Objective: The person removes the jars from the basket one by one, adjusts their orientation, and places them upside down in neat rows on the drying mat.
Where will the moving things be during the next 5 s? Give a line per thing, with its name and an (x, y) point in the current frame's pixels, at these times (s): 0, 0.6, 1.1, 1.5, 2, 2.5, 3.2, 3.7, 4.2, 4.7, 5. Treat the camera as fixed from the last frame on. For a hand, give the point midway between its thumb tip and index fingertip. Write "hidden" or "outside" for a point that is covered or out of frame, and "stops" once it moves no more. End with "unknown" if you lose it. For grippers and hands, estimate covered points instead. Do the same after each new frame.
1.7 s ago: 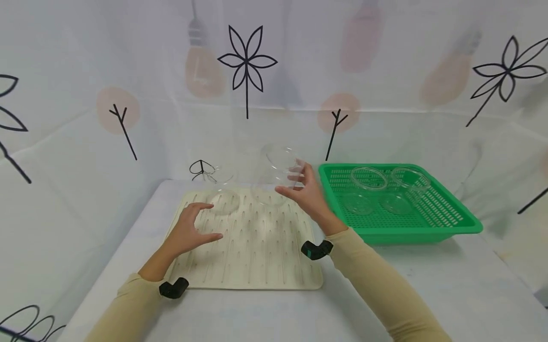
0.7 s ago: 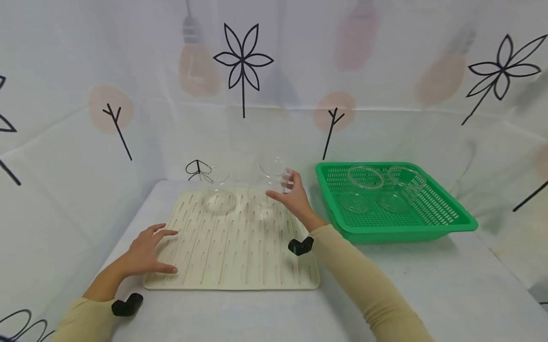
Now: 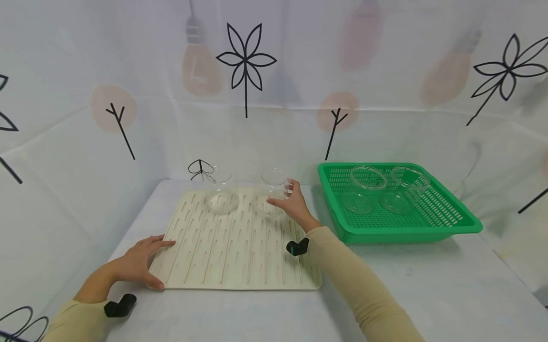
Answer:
right hand: (286, 189) (285, 190) (287, 184) (293, 176) (303, 168) (321, 163) (345, 162) (367, 161) (383, 163) (384, 168) (383, 179)

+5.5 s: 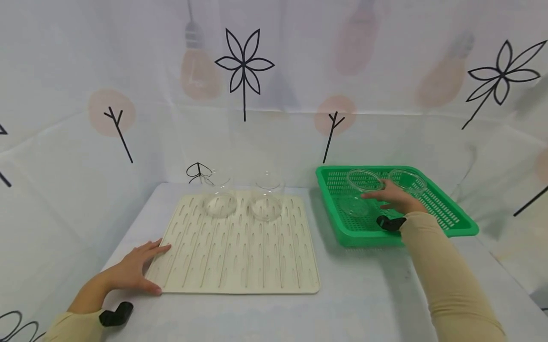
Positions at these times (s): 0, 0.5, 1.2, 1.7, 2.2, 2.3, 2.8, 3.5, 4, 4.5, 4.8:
clear plastic jar: (360, 193) (354, 192) (356, 184) (357, 178) (354, 176) (353, 175) (346, 173) (333, 175) (321, 178) (308, 181) (303, 183)
right hand: (380, 187) (374, 184) (375, 174) (377, 168) (375, 166) (374, 165) (364, 163) (345, 166) (329, 171) (314, 176) (308, 179)

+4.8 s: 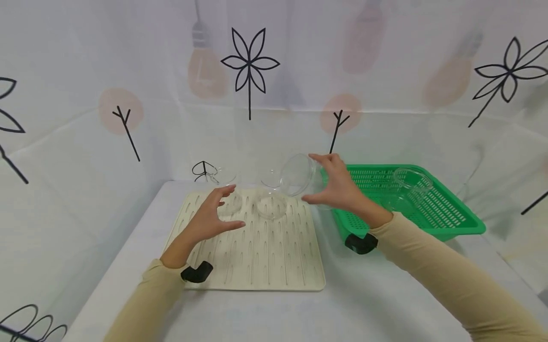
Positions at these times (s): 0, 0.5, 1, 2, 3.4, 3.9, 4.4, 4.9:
clear plastic jar: (309, 181) (298, 185) (289, 191) (285, 193) (282, 185) (280, 188) stops
left hand: (247, 206) (265, 195) (283, 191) (276, 193) (267, 195) (269, 201) (273, 205) (270, 206)
right hand: (314, 177) (303, 184) (297, 191) (305, 182) (311, 197) (309, 185) (300, 186) (296, 187)

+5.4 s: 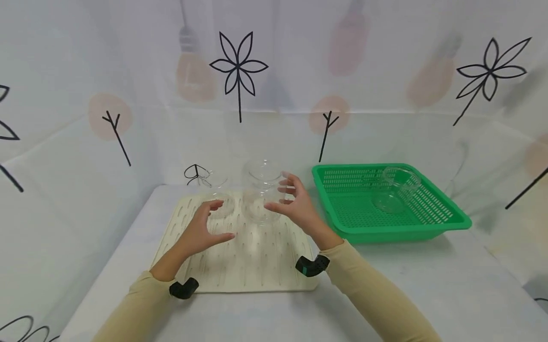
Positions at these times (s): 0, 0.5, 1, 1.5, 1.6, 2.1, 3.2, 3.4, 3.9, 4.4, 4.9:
clear plastic jar: (263, 192) (256, 193) (245, 197) (227, 209) (222, 212) (205, 230) (203, 239) stops
left hand: (236, 219) (209, 236) (185, 257) (171, 270) stops
right hand: (281, 189) (272, 190) (260, 195) (245, 206) (242, 209) (225, 224) (238, 218) (246, 213) (266, 199) (283, 188) (306, 169)

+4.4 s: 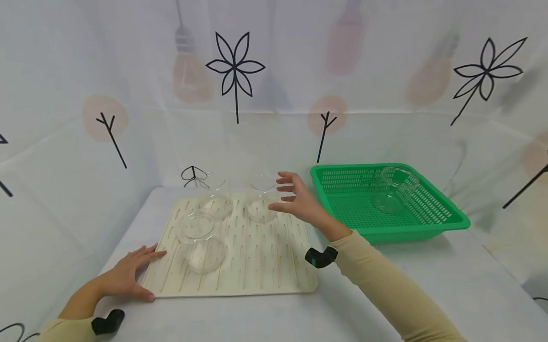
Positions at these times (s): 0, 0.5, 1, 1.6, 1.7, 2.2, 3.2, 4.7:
clear plastic jar: (394, 190) (394, 190) (394, 190) (394, 190) (394, 190) (394, 190) (386, 190) (345, 191)
right hand: (281, 189) (304, 170) (325, 156) (352, 154) (358, 154) (387, 157) (410, 177) (363, 184)

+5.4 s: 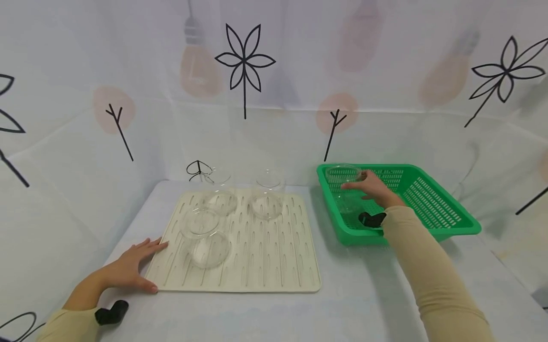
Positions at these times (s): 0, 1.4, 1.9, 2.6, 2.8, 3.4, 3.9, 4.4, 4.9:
clear plastic jar: (343, 188) (339, 180) (331, 183) (317, 188) (313, 189) (299, 197) (289, 203) (288, 203) (288, 197)
left hand: (169, 266) (169, 267) (175, 246) (214, 221) (224, 218) (274, 209) (285, 201) (285, 203) (278, 200)
right hand: (359, 180) (344, 170) (336, 174) (320, 182) (317, 185) (302, 194) (292, 206) (297, 202) (314, 192)

